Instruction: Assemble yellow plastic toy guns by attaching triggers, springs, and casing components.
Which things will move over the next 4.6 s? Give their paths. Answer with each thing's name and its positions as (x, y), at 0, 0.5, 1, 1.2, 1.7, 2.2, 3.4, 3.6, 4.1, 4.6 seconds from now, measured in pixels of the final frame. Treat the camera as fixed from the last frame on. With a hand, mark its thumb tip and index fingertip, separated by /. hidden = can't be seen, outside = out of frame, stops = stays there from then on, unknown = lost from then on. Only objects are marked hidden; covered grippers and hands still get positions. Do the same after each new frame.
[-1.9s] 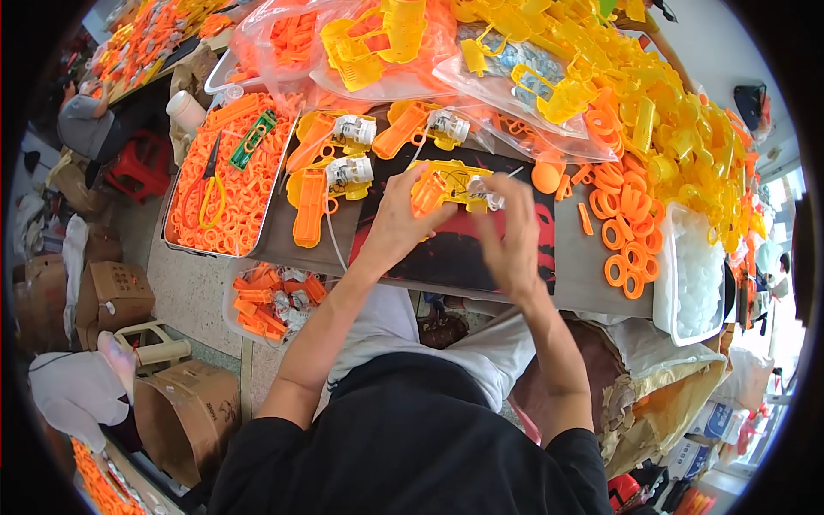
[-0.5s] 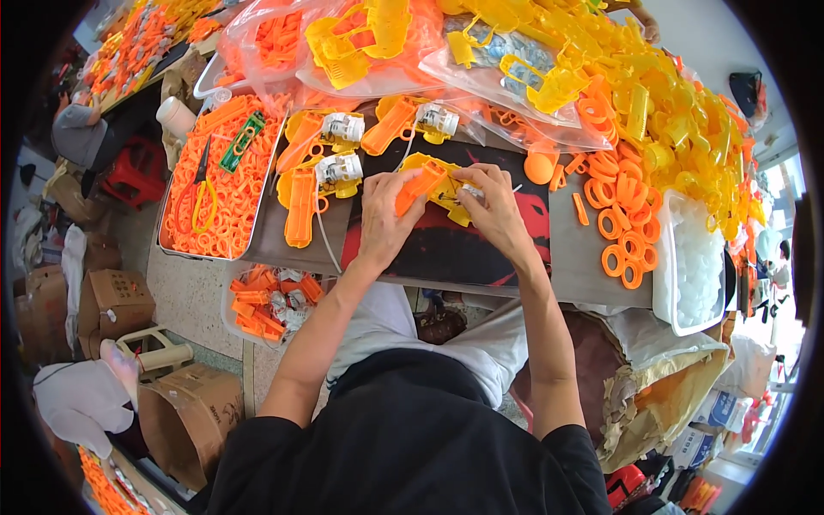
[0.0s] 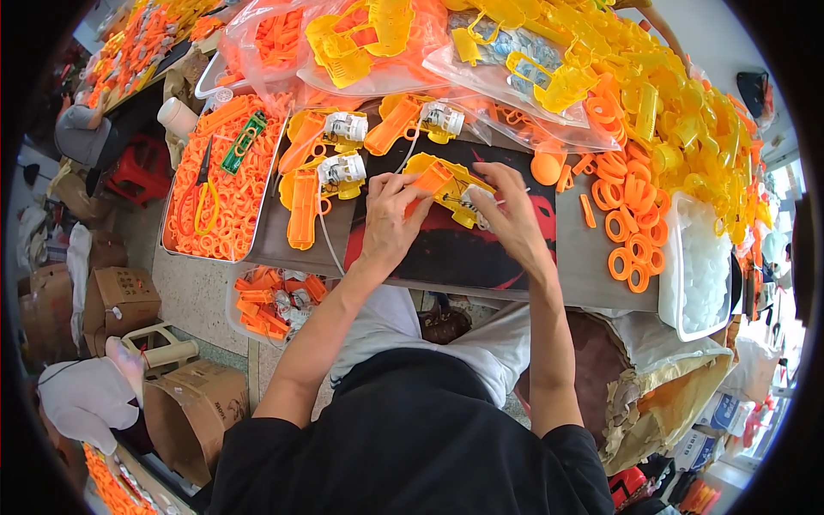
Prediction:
yellow toy gun casing half: (449, 191) (450, 192) (464, 205) (462, 200) (463, 202) (456, 206) (458, 209) (458, 209) (461, 207) (463, 198)
left hand: (428, 204)/(426, 193) (430, 204)/(429, 190) (464, 194)/(478, 166) (453, 194)/(459, 160) (457, 191)/(463, 156) (458, 189)/(465, 155) (461, 194)/(470, 166) (460, 195)/(473, 166) (463, 196)/(471, 164) (456, 193)/(464, 160)
right hand: (474, 203)/(477, 176) (502, 203)/(502, 190) (494, 217)/(504, 192) (493, 213)/(499, 205) (473, 207)/(476, 206) (463, 191)/(469, 189) (454, 203)/(461, 191) (460, 201)/(469, 187) (467, 206)/(467, 192) (452, 204)/(457, 193)

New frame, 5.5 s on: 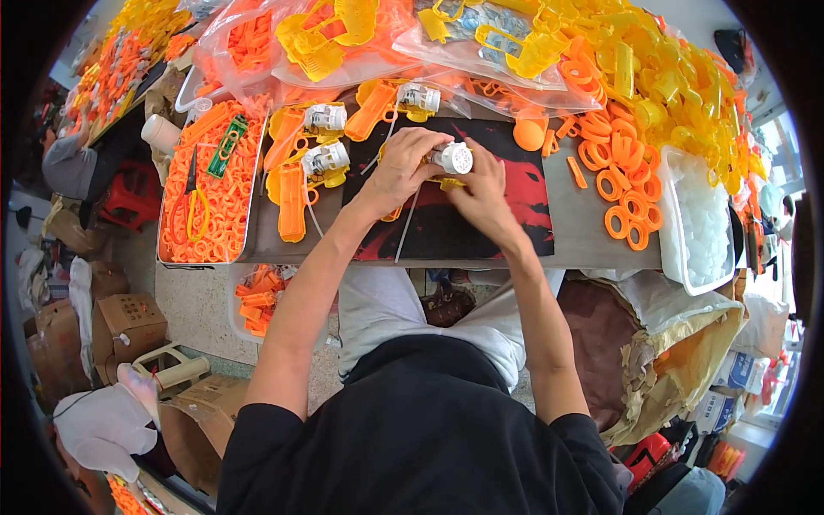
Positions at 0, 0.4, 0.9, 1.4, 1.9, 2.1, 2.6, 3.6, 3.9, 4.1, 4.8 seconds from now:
yellow toy gun casing half: (448, 182) (446, 176) (442, 172) (440, 170) (441, 198) (444, 198) (438, 184) (444, 185) (438, 179) stops
orange gun grip with white motor mechanism and tube: (438, 160) (428, 156) (426, 153) (431, 151) (429, 175) (434, 175) (428, 171) (431, 172) (434, 170) (432, 168) (418, 165)
small orange ring trigger: (550, 143) (550, 143) (550, 143) (550, 143) (550, 143) (550, 143) (508, 162) (520, 197) (432, 192) (428, 188) (414, 187)
left hand: (439, 166)/(448, 137) (432, 163)/(441, 133) (432, 162)/(442, 133) (433, 163)/(446, 130) (432, 185)/(444, 156) (438, 191)/(448, 161) (427, 196)/(412, 169) (425, 176)/(418, 166) (426, 175)/(419, 165) (430, 173)/(419, 163) (428, 169)/(422, 154)
right hand: (442, 189)/(444, 164) (451, 193)/(467, 138) (448, 189)/(468, 130) (444, 186)/(467, 127) (452, 208)/(462, 156) (538, 170)/(539, 156) (513, 163)/(515, 173) (514, 209)/(519, 194) (437, 211)/(439, 192) (435, 210)/(433, 191) (457, 173)/(454, 147)

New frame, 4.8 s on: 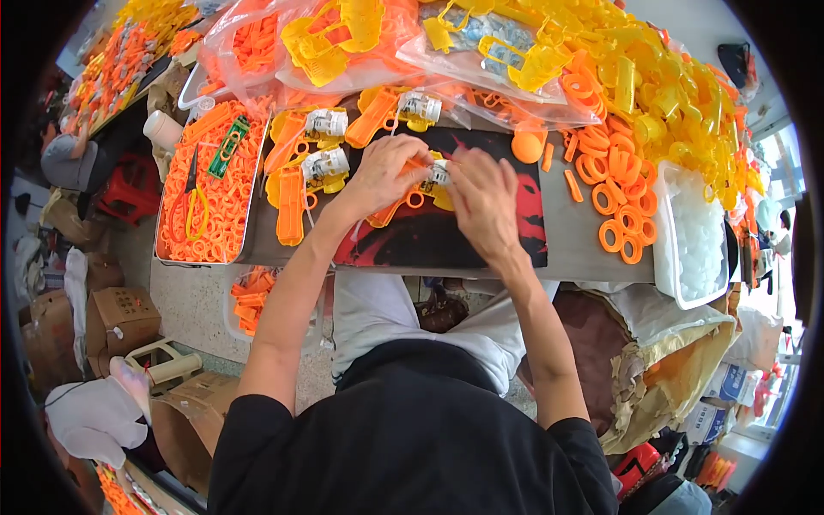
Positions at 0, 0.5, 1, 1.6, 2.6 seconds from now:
yellow toy gun casing half: (435, 192) (420, 164) (436, 179) (479, 114) (501, 113)
orange gun grip with white motor mechanism and tube: (420, 176) (427, 177) (431, 175) (483, 112) (505, 112)
small orange ring trigger: (415, 198) (423, 201) (430, 204) hidden (504, 130)
left hand: (429, 180)/(424, 165) (428, 201)/(433, 188) (426, 216)/(439, 183) (467, 156)/(483, 131) (485, 155)/(498, 131)
right hand: (458, 187)/(456, 161) (448, 193)/(451, 167) (464, 196)/(464, 169) (560, 160)/(558, 145) (642, 48)/(643, 45)

